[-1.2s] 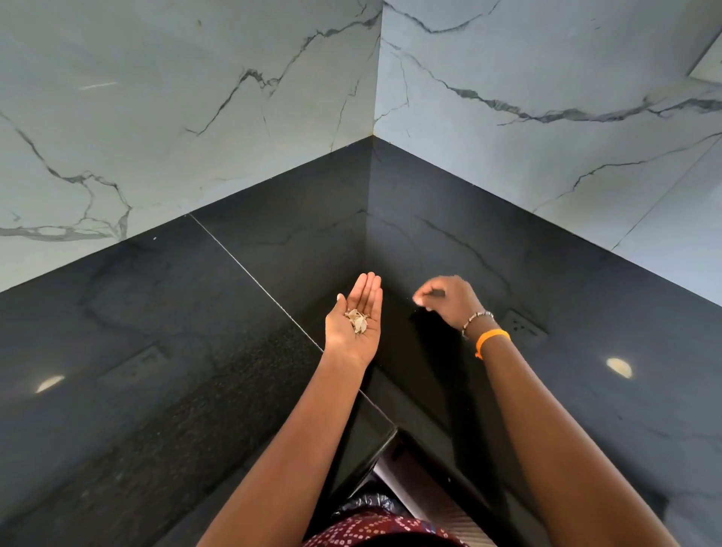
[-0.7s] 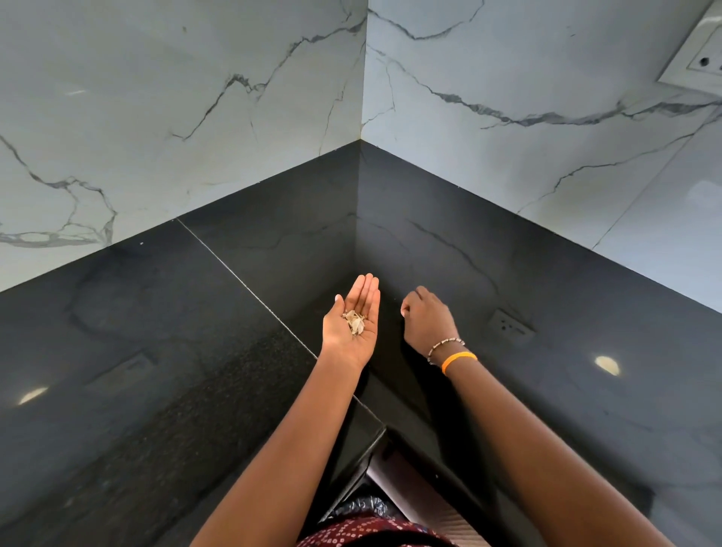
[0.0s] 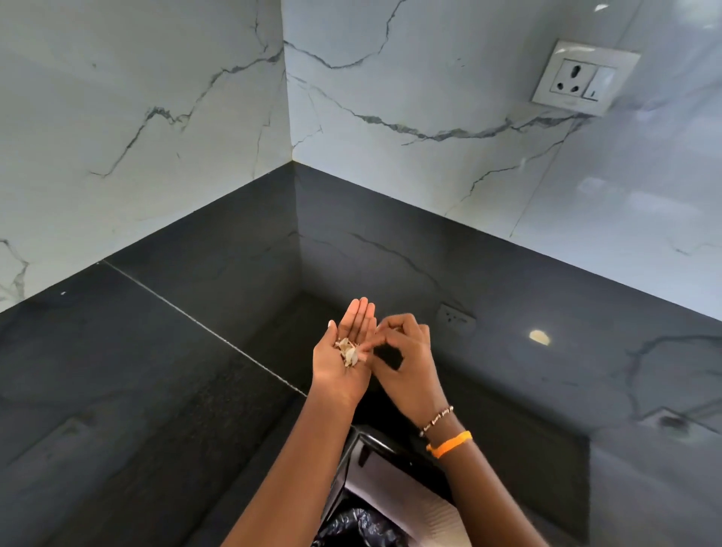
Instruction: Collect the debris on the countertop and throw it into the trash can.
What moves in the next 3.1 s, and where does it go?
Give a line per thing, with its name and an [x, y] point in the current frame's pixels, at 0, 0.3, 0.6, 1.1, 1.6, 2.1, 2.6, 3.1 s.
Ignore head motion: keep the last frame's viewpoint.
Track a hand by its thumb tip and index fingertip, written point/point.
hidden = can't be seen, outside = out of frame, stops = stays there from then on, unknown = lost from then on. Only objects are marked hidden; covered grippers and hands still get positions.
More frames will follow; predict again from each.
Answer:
small pile of beige peel scraps: [347, 352] [369, 400] [403, 509] outside outside outside outside hidden
left hand: [338, 321]/[366, 305] [366, 365]/[393, 350] [398, 471]/[436, 454] outside outside outside outside outside
right hand: [364, 353]/[361, 348] [425, 387]/[415, 369] [466, 478]/[438, 452] outside outside outside outside outside

